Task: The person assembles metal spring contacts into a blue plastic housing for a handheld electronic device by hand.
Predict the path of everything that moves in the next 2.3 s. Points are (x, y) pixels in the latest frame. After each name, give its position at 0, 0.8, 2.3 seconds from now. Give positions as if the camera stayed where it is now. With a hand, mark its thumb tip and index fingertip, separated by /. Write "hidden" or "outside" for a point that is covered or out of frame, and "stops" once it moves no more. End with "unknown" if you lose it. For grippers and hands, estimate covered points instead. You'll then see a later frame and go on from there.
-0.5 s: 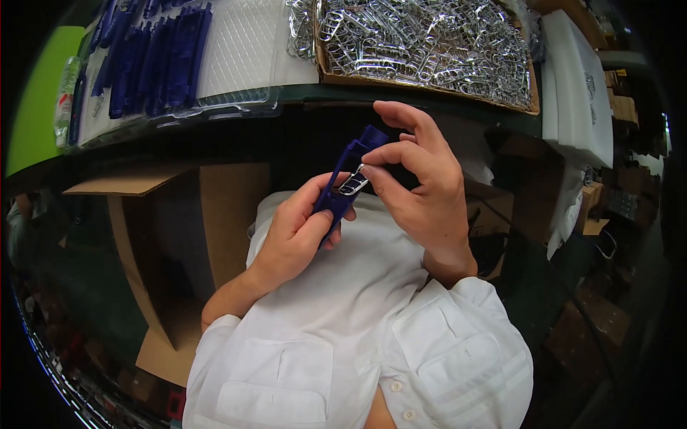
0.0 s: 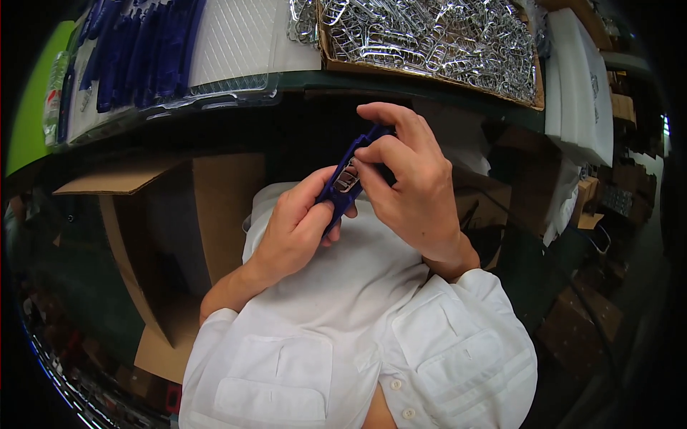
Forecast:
blue plastic housing: (348, 178) (354, 168) (359, 151)
silver metal contact frame: (347, 179) hidden (354, 136)
left hand: (325, 205)/(350, 171) (342, 175)/(348, 185) (332, 197)/(327, 138)
right hand: (366, 161)/(372, 155) (359, 163)/(362, 143) (482, 84)/(492, 69)

